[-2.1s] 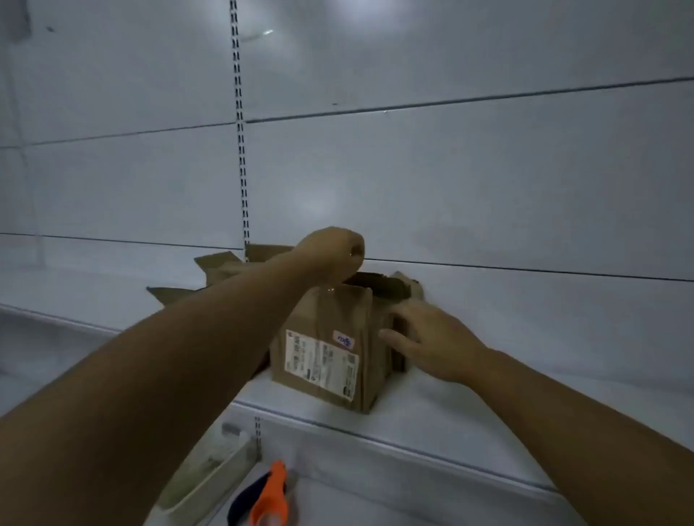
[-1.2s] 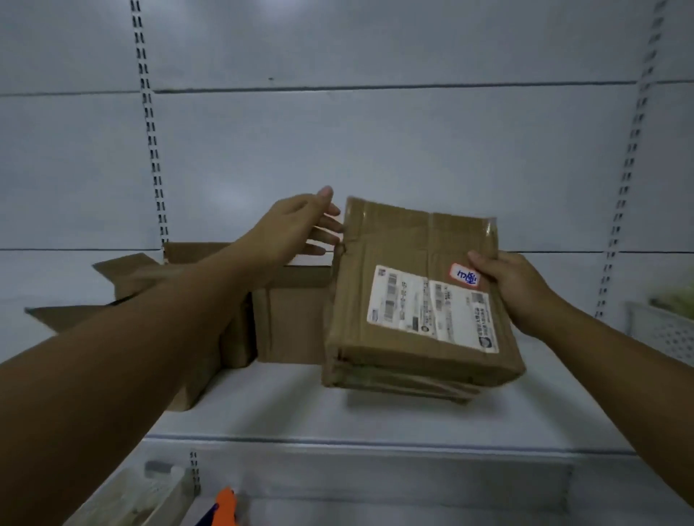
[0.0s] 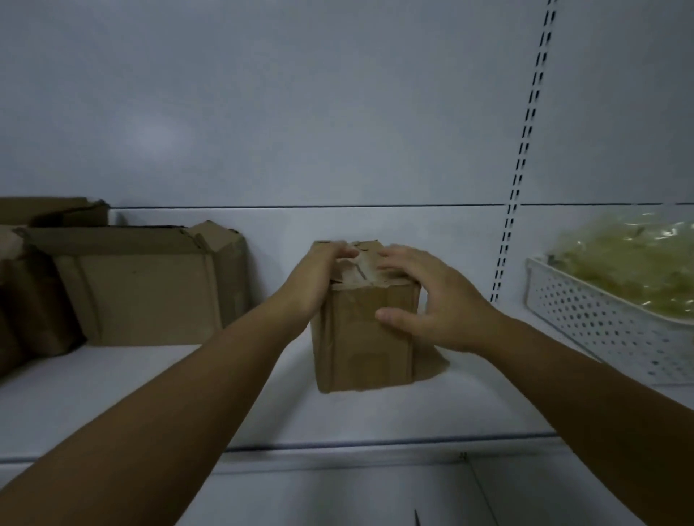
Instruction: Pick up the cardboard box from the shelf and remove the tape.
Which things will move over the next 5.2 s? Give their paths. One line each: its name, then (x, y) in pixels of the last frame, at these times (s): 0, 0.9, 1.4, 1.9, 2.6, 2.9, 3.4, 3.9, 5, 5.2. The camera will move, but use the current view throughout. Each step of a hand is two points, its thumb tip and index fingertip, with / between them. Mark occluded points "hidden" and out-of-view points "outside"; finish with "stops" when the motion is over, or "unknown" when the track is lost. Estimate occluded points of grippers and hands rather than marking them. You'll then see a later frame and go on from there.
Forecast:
cardboard box with white shipping label: (367, 323) (371, 313) (369, 316) (371, 316) (379, 316) (377, 317) (375, 319) (379, 317) (376, 322) (376, 323)
strip of clear packing tape: (361, 268) (364, 262) (362, 263) (365, 264) (367, 264) (368, 261) (367, 275) (375, 258) stops
left hand: (346, 240)/(365, 253) (348, 301)/(346, 279) (371, 305)/(345, 280) (386, 330)/(346, 266) (343, 278)/(367, 245) (348, 277)/(365, 272) (360, 270)/(363, 278) (357, 266)/(367, 258) (361, 268)/(367, 275) (357, 268)/(368, 273)
right hand: (375, 308)/(372, 262) (389, 305)/(385, 278) (375, 314)/(380, 275) (399, 324)/(382, 273) (391, 300)/(387, 278) (394, 301)/(385, 279) (385, 299)/(379, 285) (393, 294)/(380, 284) (389, 272)/(373, 283) (390, 273)/(368, 275)

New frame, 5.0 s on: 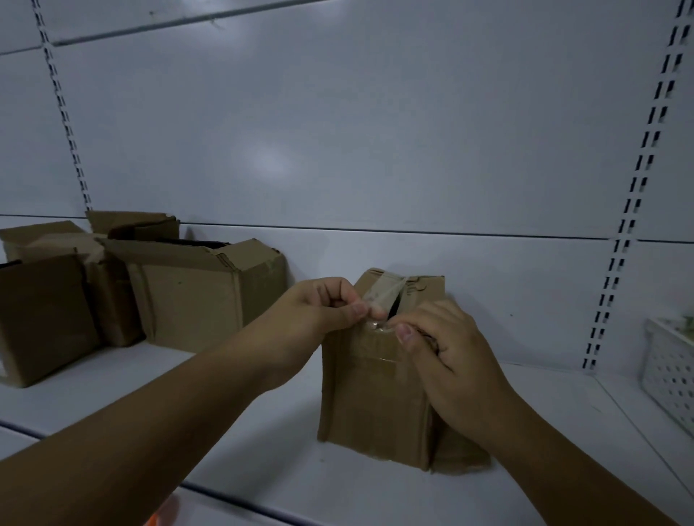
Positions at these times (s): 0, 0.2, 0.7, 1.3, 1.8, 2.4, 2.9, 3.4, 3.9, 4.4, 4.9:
cardboard box with white shipping label: (380, 376) (379, 378) (376, 378) (374, 381) (367, 372) (361, 370) (354, 365) (349, 368) (345, 377) (373, 376) (378, 366)
strip of clear packing tape: (384, 297) (382, 296) (382, 300) (392, 303) (363, 293) (310, 295) (279, 252) (309, 227) (386, 235) (503, 274) (561, 286)
left hand: (367, 308)/(368, 319) (363, 308)/(367, 317) (367, 316)/(357, 321) (375, 324)/(371, 328) (350, 306)/(347, 320) (332, 315)/(324, 307) (326, 262)/(322, 260) (342, 233)/(355, 232) (396, 330)/(412, 245) (461, 284)/(449, 282) (471, 296)/(478, 281)
right hand: (398, 318)/(384, 327) (400, 319)/(378, 317) (394, 313)/(391, 337) (389, 312)/(394, 334) (389, 310)/(405, 341) (386, 309)/(406, 346) (366, 315)/(380, 295) (388, 236)/(393, 258) (442, 239)/(427, 245) (489, 294)/(479, 308) (544, 307)/(557, 316)

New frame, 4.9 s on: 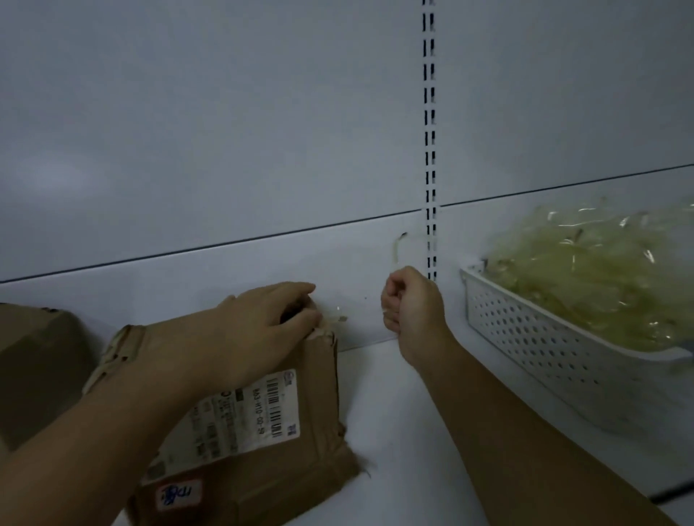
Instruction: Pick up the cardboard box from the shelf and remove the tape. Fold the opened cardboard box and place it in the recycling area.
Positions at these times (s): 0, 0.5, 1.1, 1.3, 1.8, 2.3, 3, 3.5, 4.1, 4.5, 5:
cardboard box with white shipping label: (233, 423) (232, 416) (265, 319) (265, 319) (265, 319) (265, 319) (265, 319) (162, 428) (230, 449) (228, 468) (257, 454)
strip of clear packing tape: (390, 277) (443, 292) outside (592, 201) (603, 226) (577, 215) (567, 205) stops
left hand: (318, 302)/(324, 280) (318, 301)/(327, 286) (599, 220)/(631, 100) (537, 230)/(584, 219) (592, 263)/(587, 227) (567, 223)/(559, 161) (313, 258)/(325, 236) (167, 264)/(164, 303) (190, 485)/outside (246, 489)/(255, 408) (174, 424)/(177, 403)
right hand: (389, 286)/(399, 293) (480, 252)/(491, 268) outside (636, 217)/(609, 212) (661, 207)/(632, 178) (575, 277)/(583, 220) (548, 166)/(536, 162) (236, 365)/(204, 305) (247, 296)/(230, 307) (230, 329)/(202, 338) (224, 354)/(228, 332)

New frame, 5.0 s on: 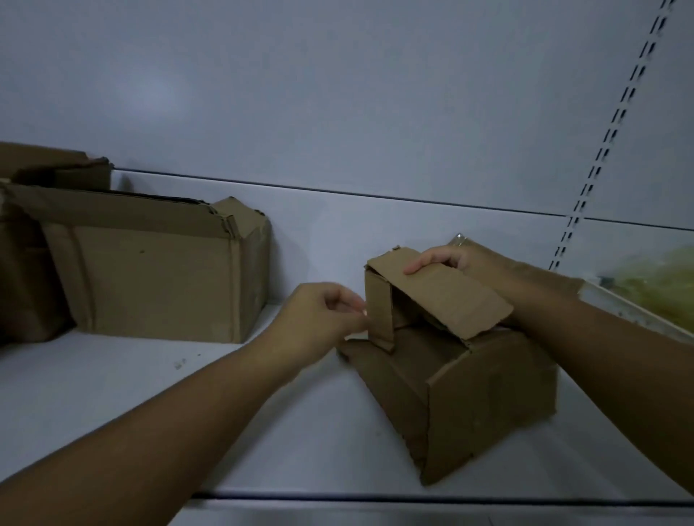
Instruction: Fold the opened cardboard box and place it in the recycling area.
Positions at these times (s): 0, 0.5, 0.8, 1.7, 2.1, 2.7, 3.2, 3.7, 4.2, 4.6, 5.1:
cardboard box with white shipping label: (461, 358) (443, 355) (404, 384) (485, 396) (501, 415) outside hidden outside outside outside outside
left hand: (373, 323)/(372, 309) (338, 319)/(365, 294) (302, 284)/(307, 258) (428, 325)/(420, 308) (439, 349)/(410, 322) outside outside outside outside outside outside
right hand: (409, 284)/(400, 270) (431, 310)/(418, 270) (392, 380)/(381, 336) (570, 412)/(603, 397) (592, 419)/outside unknown

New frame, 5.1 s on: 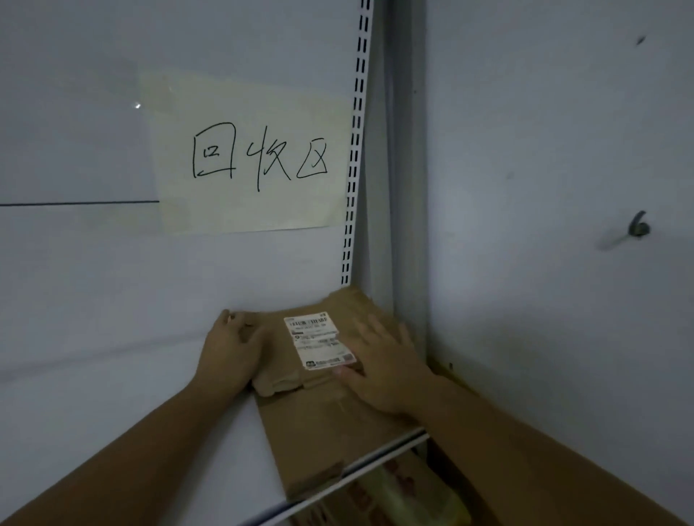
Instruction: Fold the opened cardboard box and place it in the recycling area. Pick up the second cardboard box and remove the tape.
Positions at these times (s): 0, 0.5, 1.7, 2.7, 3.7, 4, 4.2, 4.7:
cardboard box with white shipping label: (331, 390) (324, 390) (318, 381) hidden hidden hidden hidden hidden
left hand: (259, 325)/(258, 319) (305, 361)/(283, 324) outside unknown
right hand: (333, 360)/(336, 326) (335, 357)/(345, 332) (251, 366)/(253, 349) unknown

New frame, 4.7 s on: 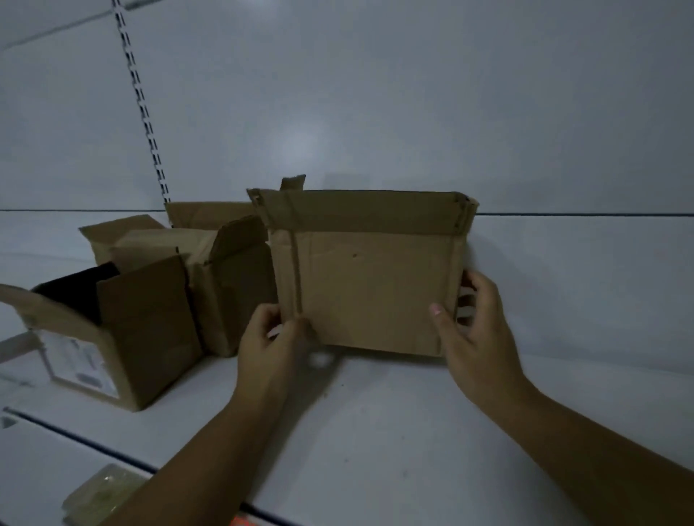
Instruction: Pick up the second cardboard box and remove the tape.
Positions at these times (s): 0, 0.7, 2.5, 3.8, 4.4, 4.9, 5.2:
plain brown cardboard box: (367, 273) (367, 367) (380, 396) (373, 385) (408, 362) (411, 357) (409, 354)
strip of clear packing tape: hidden (359, 307) (325, 276) (465, 263) (545, 372) (549, 328) (546, 338)
left hand: (303, 316)/(303, 320) (388, 231)/(384, 232) (325, 209)/(347, 207) (382, 351)/(420, 262) (487, 267)/(472, 269) (475, 263)/(475, 265) (473, 265)/(472, 267)
right hand: (430, 303)/(452, 268) (420, 373)/(417, 465) (323, 249)/(329, 258) (485, 186)/(484, 198) (553, 362)/(564, 402) (579, 360)/(630, 400) (611, 367)/(654, 405)

